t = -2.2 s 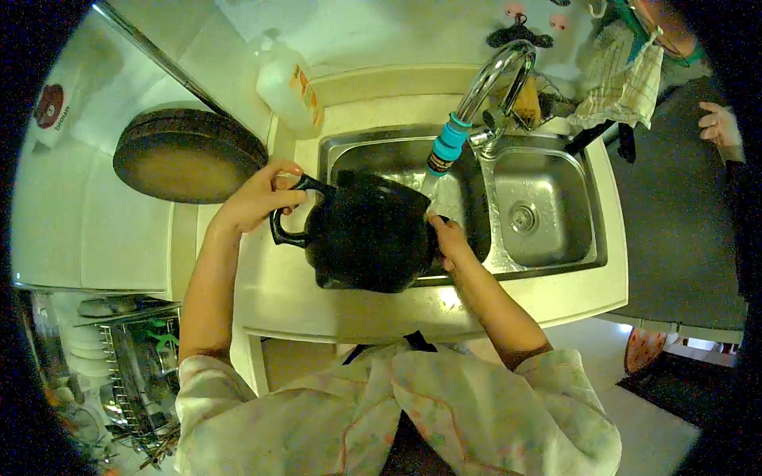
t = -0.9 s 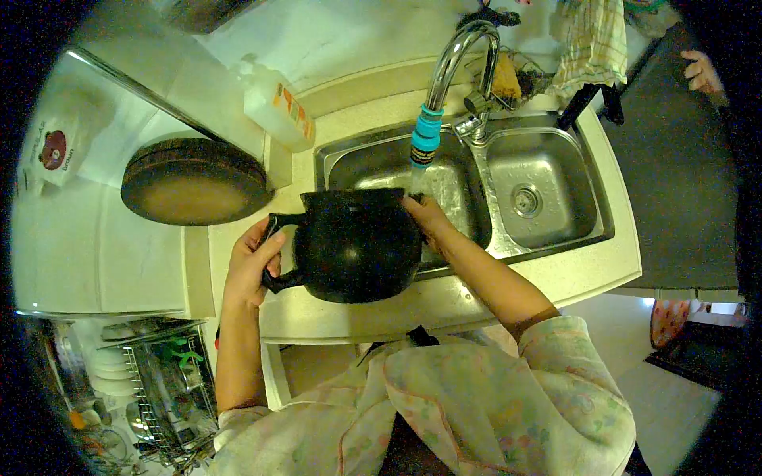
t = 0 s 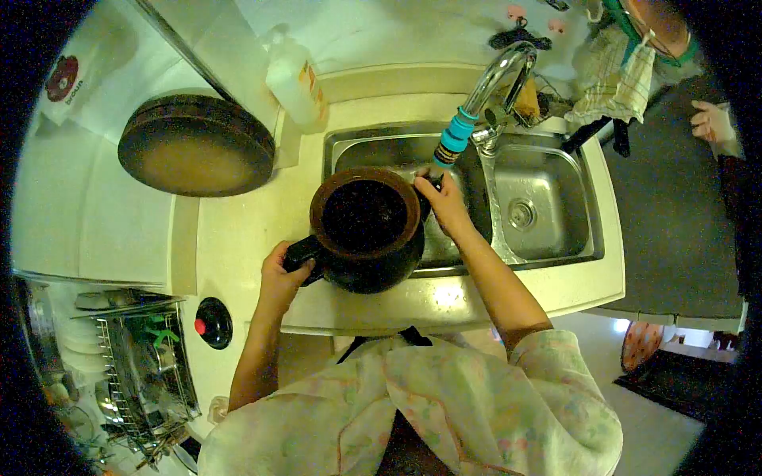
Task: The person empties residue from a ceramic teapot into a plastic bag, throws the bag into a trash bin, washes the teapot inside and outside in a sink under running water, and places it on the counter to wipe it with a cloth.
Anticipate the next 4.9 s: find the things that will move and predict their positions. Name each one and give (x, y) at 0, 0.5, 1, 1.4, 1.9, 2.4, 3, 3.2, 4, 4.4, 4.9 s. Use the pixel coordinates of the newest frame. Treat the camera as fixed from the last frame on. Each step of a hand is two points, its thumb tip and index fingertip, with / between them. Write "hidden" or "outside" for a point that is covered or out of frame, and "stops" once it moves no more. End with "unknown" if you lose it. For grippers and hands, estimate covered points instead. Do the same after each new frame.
black ceramic teapot: (367, 230) (364, 232) (366, 231) (367, 232) (366, 234) (365, 236) (367, 237) (366, 239) (349, 254) (386, 253) (419, 257)
left hand: (313, 263)/(306, 253) (310, 274)/(301, 258) (315, 274)/(306, 257) (316, 278)/(305, 259) (316, 282)/(304, 264) (314, 284)/(305, 265) (314, 289)/(304, 269) (313, 294)/(304, 273) (281, 272)/(272, 259) (307, 266)/(300, 247) (346, 269)/(342, 250)
right hand: (418, 181)/(421, 175) (415, 180)/(417, 171) (419, 182)/(420, 170) (418, 183)/(418, 173) (428, 175)/(425, 168) (480, 135)/(477, 126) (472, 147)/(473, 139) (475, 148)/(476, 141) (413, 242)/(412, 220) (452, 254)/(457, 229) (491, 232)/(503, 213)

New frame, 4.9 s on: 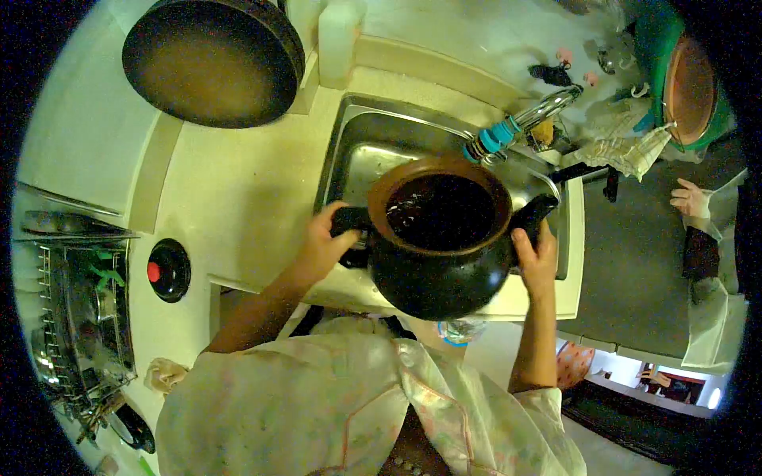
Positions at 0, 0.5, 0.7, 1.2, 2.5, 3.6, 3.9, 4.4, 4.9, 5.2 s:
black ceramic teapot: (439, 237) (464, 235) (465, 234) (457, 231) (392, 206) stops
left hand: (356, 234)/(356, 213) (390, 238)/(392, 248) (393, 237)/(403, 246) (386, 236)/(398, 241) (348, 230)/(338, 245) (335, 237)/(322, 229) (330, 243)/(320, 229) (330, 241)/(321, 228) (329, 240)/(324, 235) (333, 233)/(330, 235)
right hand: (511, 230)/(519, 217) (529, 196)/(524, 214) (526, 183)/(519, 206) (514, 186)/(512, 211) (439, 179)/(433, 176) (485, 153)/(487, 158) (484, 155)/(486, 156) (483, 154)/(484, 154) (485, 156)/(487, 162) (487, 156)/(489, 162)

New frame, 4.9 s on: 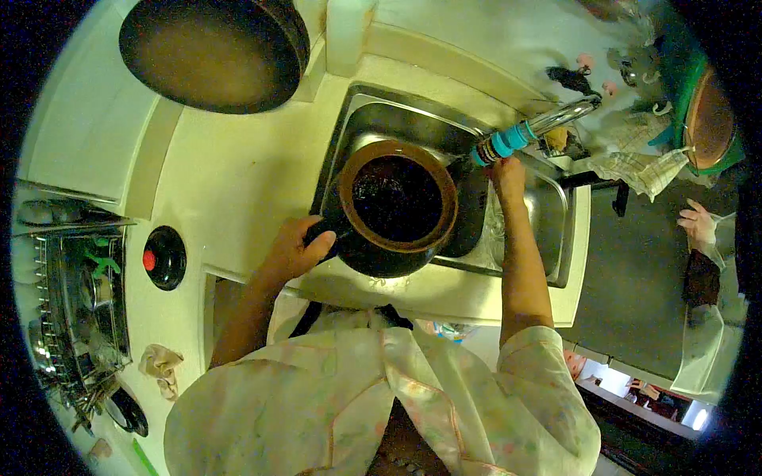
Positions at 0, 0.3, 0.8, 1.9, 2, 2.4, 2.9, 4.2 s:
black ceramic teapot: (391, 209) (391, 209) (392, 208) (391, 216) (391, 219) (382, 245) (408, 231) (388, 233)
left hand: (327, 237)/(323, 231) (331, 232)/(328, 234) (333, 231)/(329, 230) (341, 270)/(329, 248) (340, 270)/(326, 249) (318, 292)/(304, 266) (330, 258)/(315, 234) (315, 212)/(314, 204)
right hand: (495, 157)/(497, 162) (497, 156)/(498, 163) (497, 157)/(498, 160) (449, 186)/(441, 184) (452, 190)/(443, 188) (443, 218)/(442, 205) (479, 213)/(475, 197) (471, 227)/(479, 218)

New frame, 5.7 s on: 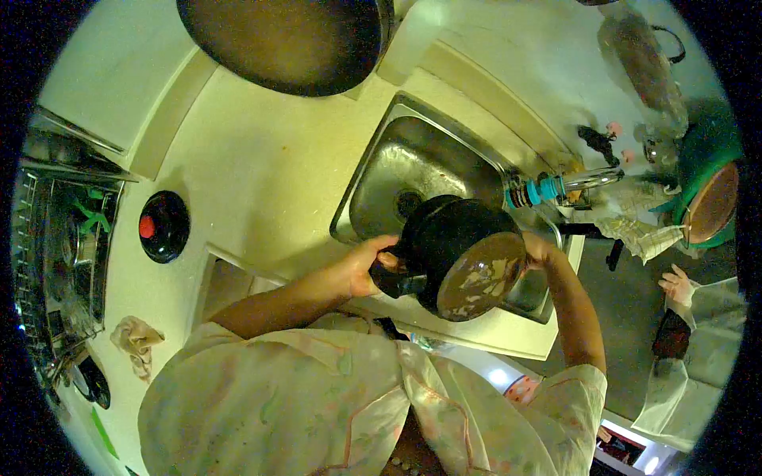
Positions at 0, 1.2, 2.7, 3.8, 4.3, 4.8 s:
black ceramic teapot: (461, 257) (461, 258) (493, 299) (488, 316) (493, 309) (484, 319)
left hand: (398, 241)/(394, 249) (394, 243)/(391, 252) (414, 342)/(404, 319) (394, 409)/(411, 408) (421, 402)/(442, 396) (476, 390)/(486, 383)
right hand: (507, 237)/(501, 246) (510, 244)/(507, 256) (558, 278)/(555, 262) (553, 240)/(555, 219) (536, 250)/(533, 225) (514, 267)/(501, 243)

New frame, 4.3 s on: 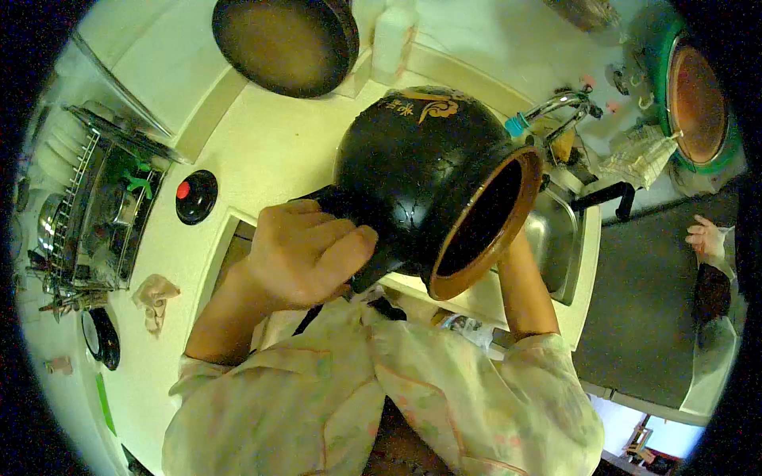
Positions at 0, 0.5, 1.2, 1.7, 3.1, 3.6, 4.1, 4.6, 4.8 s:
black ceramic teapot: (435, 188) (427, 198) (421, 214) (431, 219) (425, 228) (431, 233) (423, 235) (413, 234) (408, 237)
left hand: (349, 260)/(359, 235) (393, 226)/(383, 187) (371, 226)/(358, 196) (380, 213)/(366, 195) (411, 238)/(387, 206) (423, 252)/(405, 217) (406, 256)/(389, 221) (388, 259)/(370, 226) (389, 263)/(370, 230)
right hand: (491, 158)/(486, 140) (473, 178)/(459, 161) (485, 185)/(453, 174) (486, 198)/(470, 202) (461, 208)/(446, 198) (476, 228)/(474, 219) (466, 286)/(464, 287) (482, 181)/(431, 198) (490, 186)/(437, 190)

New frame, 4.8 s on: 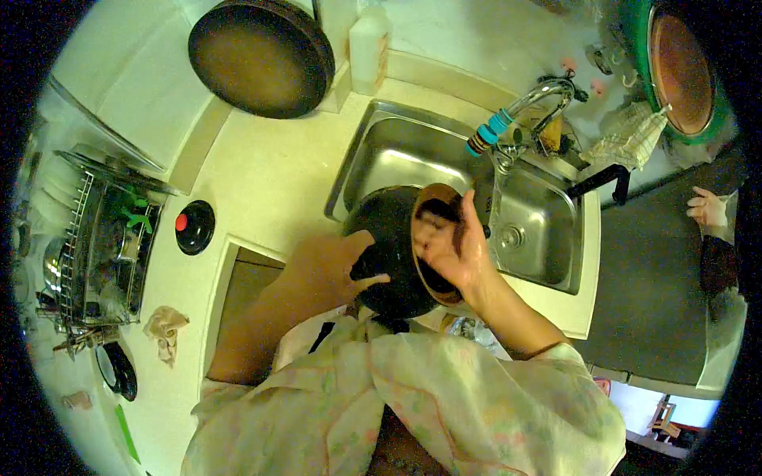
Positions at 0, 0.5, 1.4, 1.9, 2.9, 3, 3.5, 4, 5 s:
black ceramic teapot: (401, 250) (394, 261) (387, 273) (376, 209) (165, 354) (156, 380) (153, 428) (154, 438) (147, 436)
left hand: (384, 277)/(362, 247) (380, 291)/(358, 264) (375, 281)/(348, 259) (299, 231)/(286, 204) (146, 365)/(145, 353) (144, 392)/(143, 383) (157, 475)/(152, 467) (154, 473)/outside (144, 468)/(148, 469)
right hand: (478, 189)/(426, 199) (455, 199)/(420, 234) (459, 285)/(443, 245) (405, 133)/(390, 99) (110, 312)/(126, 293) (108, 350)/(123, 335) (123, 394)/(133, 391) (130, 416)/(140, 414) (122, 411)/(128, 402)

